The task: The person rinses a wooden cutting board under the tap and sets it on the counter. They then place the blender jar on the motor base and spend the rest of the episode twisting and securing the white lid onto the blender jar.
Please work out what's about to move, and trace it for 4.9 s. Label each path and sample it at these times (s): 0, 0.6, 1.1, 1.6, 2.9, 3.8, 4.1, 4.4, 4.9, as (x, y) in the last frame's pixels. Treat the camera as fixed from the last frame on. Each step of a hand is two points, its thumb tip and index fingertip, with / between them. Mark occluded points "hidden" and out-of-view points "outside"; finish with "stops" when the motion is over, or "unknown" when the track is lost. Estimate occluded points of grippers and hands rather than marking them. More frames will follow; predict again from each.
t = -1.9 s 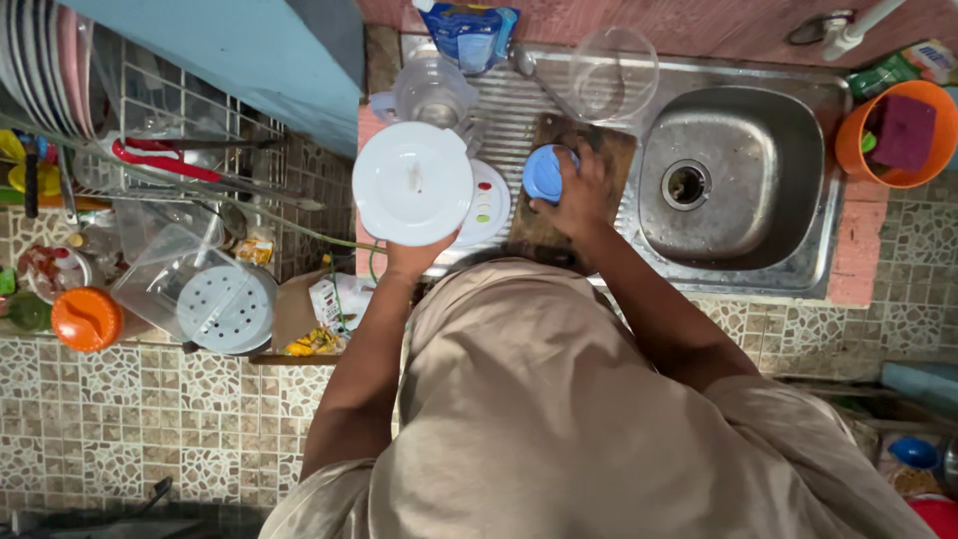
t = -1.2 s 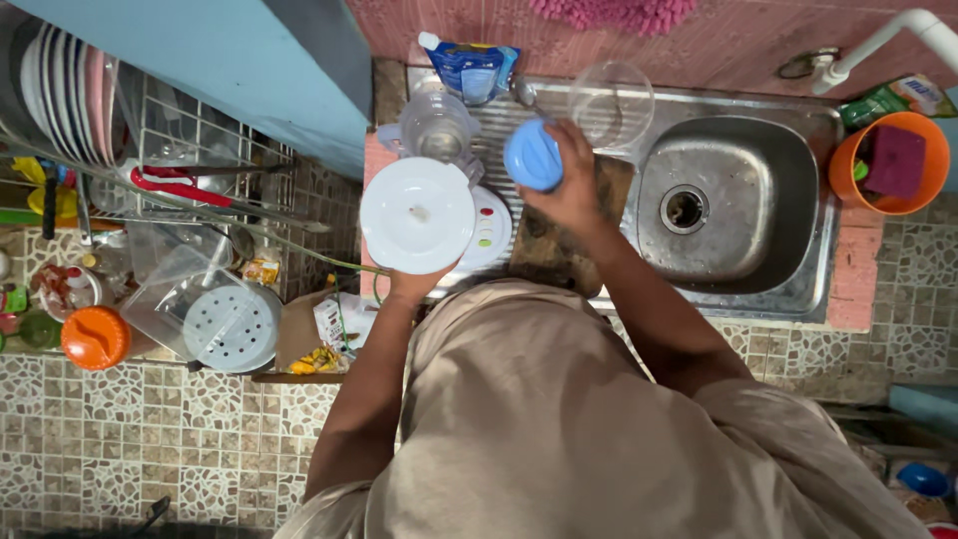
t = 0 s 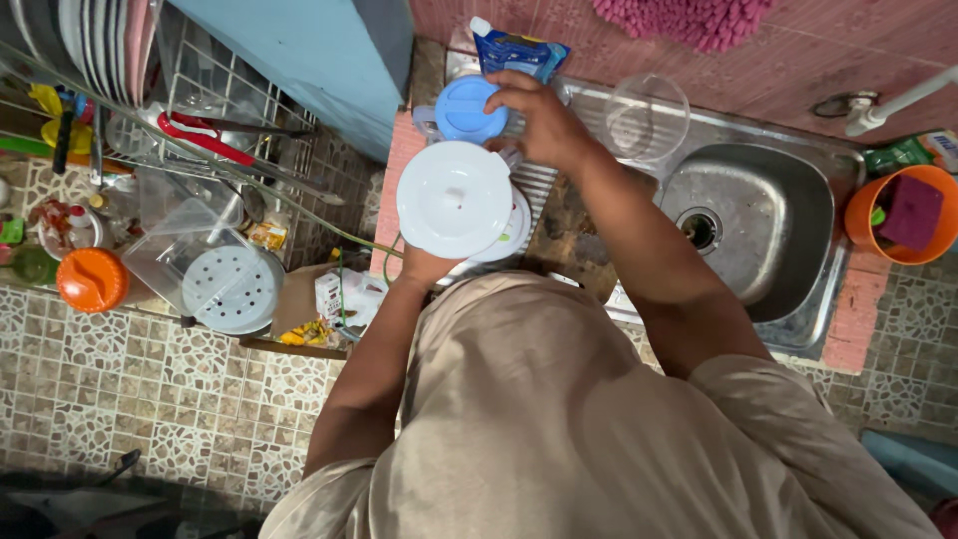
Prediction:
wooden cutting board: (581, 234) (581, 234) (607, 226) (610, 216) (706, 245) (843, 224) (863, 223) (876, 229) (847, 247)
round blue lid: (470, 111) (471, 107) (473, 104) (474, 85) stops
left hand: (476, 243)/(451, 198) (480, 241)/(446, 197) (560, 249)/(553, 229) (579, 242)/(559, 204) (663, 259)/(662, 235) (775, 215)/(770, 200) (800, 213)/(795, 197) (822, 220)/(819, 206) (837, 220)/(828, 202)
right hand: (489, 151)/(489, 112) (491, 148)/(496, 117) (510, 153)/(499, 108) (601, 255)/(654, 234) (740, 247)/(720, 251) (916, 97)/(919, 85) (914, 101)/(924, 91) (913, 108)/(918, 92) (856, 165)/(873, 150)

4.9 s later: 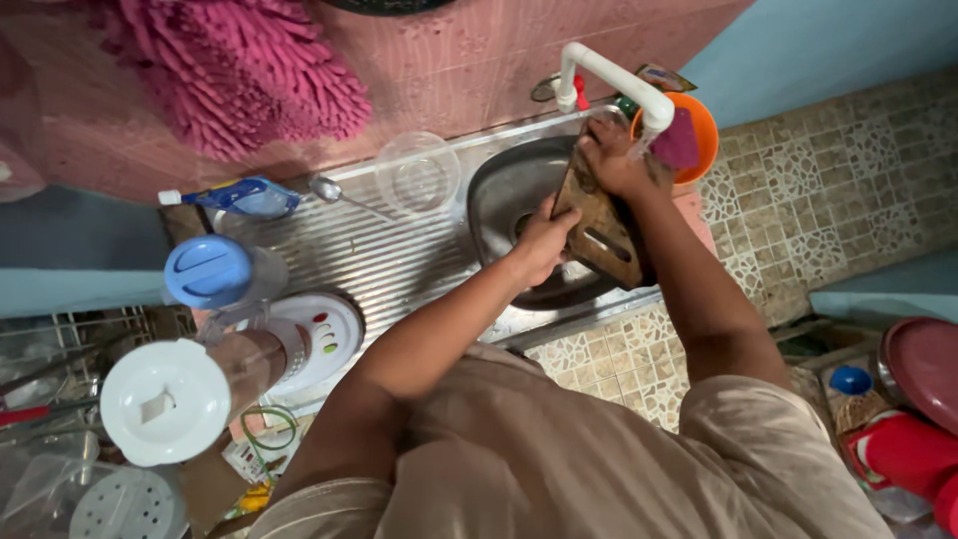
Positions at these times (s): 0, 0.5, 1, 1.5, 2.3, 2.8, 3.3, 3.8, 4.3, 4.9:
wooden cutting board: (603, 222) (624, 228) (613, 232) (627, 208) (621, 197) (609, 220) (601, 225) (616, 203) (623, 179) (650, 169)
left hand: (578, 209)/(571, 192) (613, 182)/(613, 192) (625, 150)/(604, 145) (659, 181)/(639, 176) (646, 141)/(623, 161) (655, 145)/(641, 154) (653, 134)/(642, 140) (657, 141)/(655, 139) (603, 145)/(595, 129) (624, 206)/(636, 153)
right hand: (583, 144)/(590, 124) (607, 179)/(608, 155) (602, 139)/(582, 145) (640, 140)/(618, 151) (631, 151)/(606, 164) (657, 127)/(626, 127) (649, 152)/(629, 152) (682, 165)/(647, 176) (684, 190)/(653, 173) (701, 200)/(676, 184)

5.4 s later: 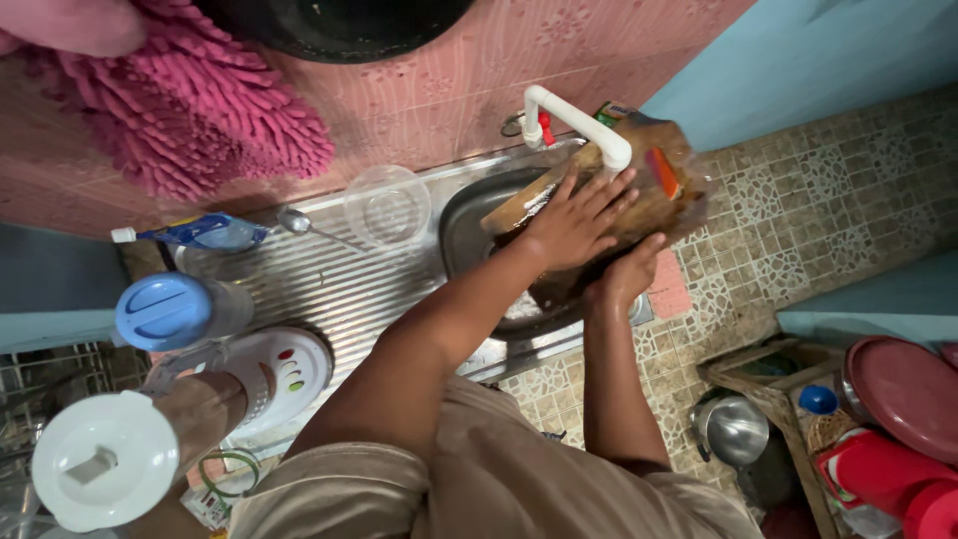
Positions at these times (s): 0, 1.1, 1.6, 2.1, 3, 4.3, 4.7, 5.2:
wooden cutting board: (614, 202) (592, 222) (577, 217) (587, 222) (551, 238) (554, 208) (560, 231) (562, 240)
left hand: (614, 241)/(632, 190) (561, 228)/(537, 210) (562, 253)/(554, 209) (564, 257)/(566, 218) (569, 240)/(566, 182) (574, 233)/(568, 219) (569, 207)/(565, 200) (567, 185)/(575, 140)
right hand: (662, 238)/(640, 223) (643, 247)/(619, 229) (616, 215)/(610, 215) (618, 209)/(606, 194) (578, 214)/(571, 195) (559, 204)/(553, 190) (586, 240)/(556, 240) (608, 295)/(583, 281)

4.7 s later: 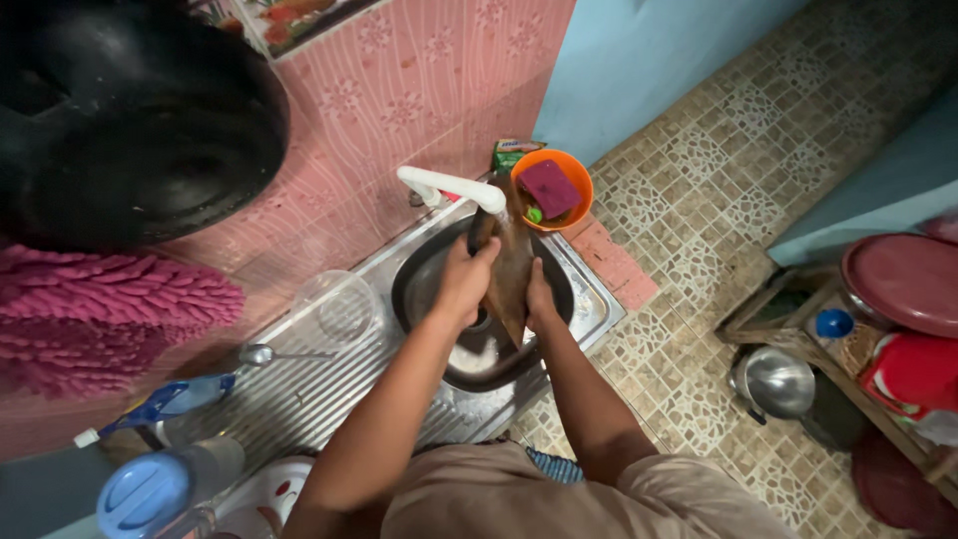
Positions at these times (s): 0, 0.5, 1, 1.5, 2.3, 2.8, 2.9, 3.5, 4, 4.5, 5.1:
wooden cutting board: (507, 262) (520, 267) (523, 259) (511, 283) (524, 262) (518, 252) (516, 250) (510, 261) (514, 259) (507, 258) (502, 281)
left hand: (495, 242)/(492, 236) (490, 221)/(479, 182) (524, 312)/(535, 262) (487, 250)/(484, 242) (524, 226)/(494, 233) (539, 264)/(528, 235) (551, 274)/(535, 237) (538, 249)/(542, 229) (485, 187)/(491, 188) (534, 251)/(529, 237) (522, 276)/(507, 260)
right hand: (539, 259)/(516, 269) (580, 300)/(555, 296) (583, 300)/(559, 291) (570, 251)/(557, 263) (517, 241)/(504, 249) (556, 201)/(528, 210) (562, 206)/(535, 210) (552, 230)/(549, 216) (514, 254)/(524, 222) (543, 231)/(547, 213) (510, 224)/(500, 216)

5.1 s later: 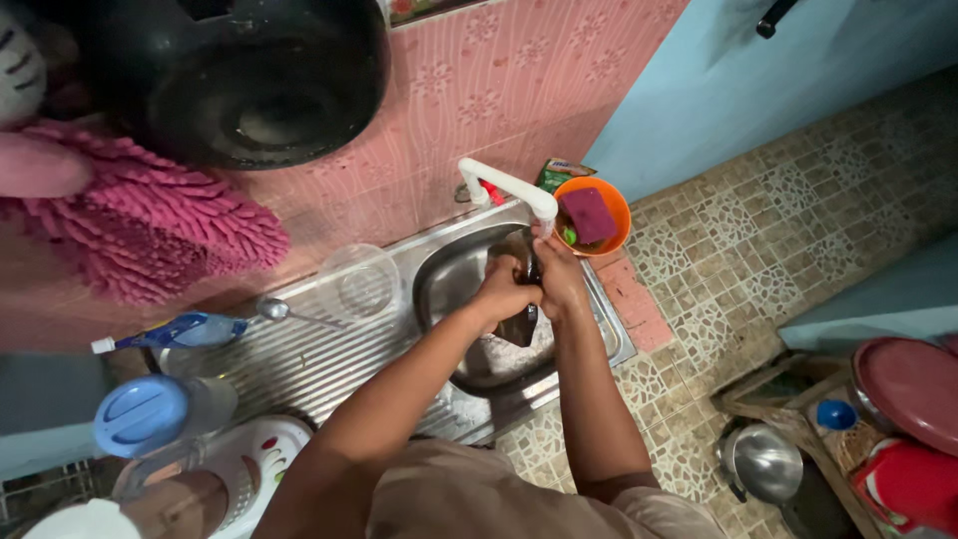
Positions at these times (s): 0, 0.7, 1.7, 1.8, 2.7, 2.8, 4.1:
wooden cutting board: (516, 292) (439, 329) (377, 393) (376, 386) (379, 382) (377, 381) (355, 373)
left hand: (538, 292)/(525, 273) (383, 312)/(390, 319) (308, 398)/(325, 401) (318, 389)/(324, 387) (332, 392)/(296, 381) (336, 391)/(297, 384) (368, 430)/(347, 397)
right hand: (538, 239)/(530, 229) (535, 220)/(530, 222) (491, 198)/(492, 197) (493, 197)/(491, 194) (489, 184)/(488, 185) (480, 194)/(483, 193) (430, 335)/(446, 336)

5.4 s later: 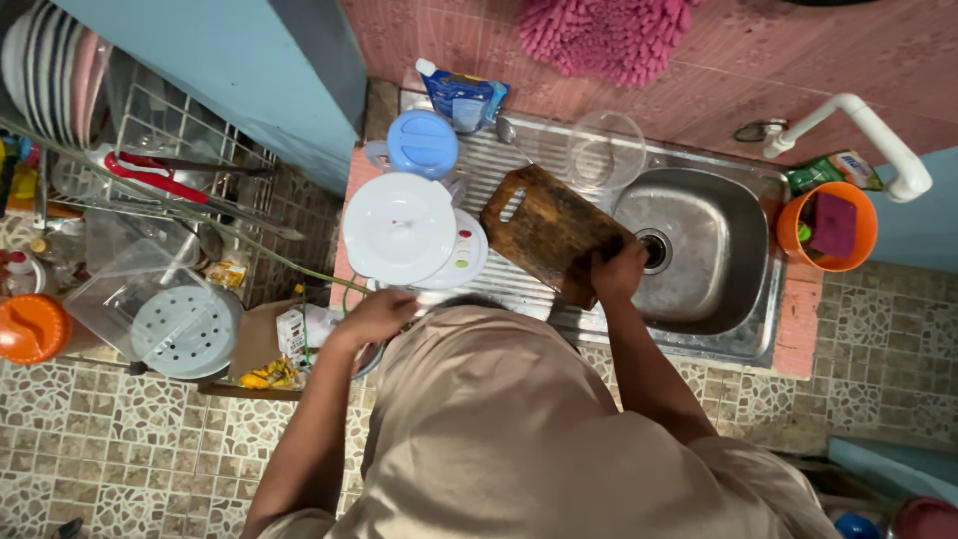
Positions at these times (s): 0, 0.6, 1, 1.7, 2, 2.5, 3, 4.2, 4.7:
white blender lid: (400, 228) (405, 237) (411, 238) (410, 232) (409, 234) (402, 231) (406, 227) (424, 223) (426, 222)
left hand: (416, 308)/(411, 312) (402, 242)/(385, 189) (456, 290)/(420, 185) (416, 266)/(368, 178) (419, 274)/(369, 182) (424, 285)/(372, 175) (432, 283)/(393, 167) (448, 276)/(409, 157) (449, 275)/(411, 156)
right hand: (595, 253)/(628, 239) (526, 278)/(537, 233) (519, 270)/(533, 230) (526, 284)/(524, 237) (529, 287)/(525, 242) (532, 292)/(521, 246) (529, 287)/(525, 244) (530, 277)/(534, 239) (528, 275)/(534, 238)

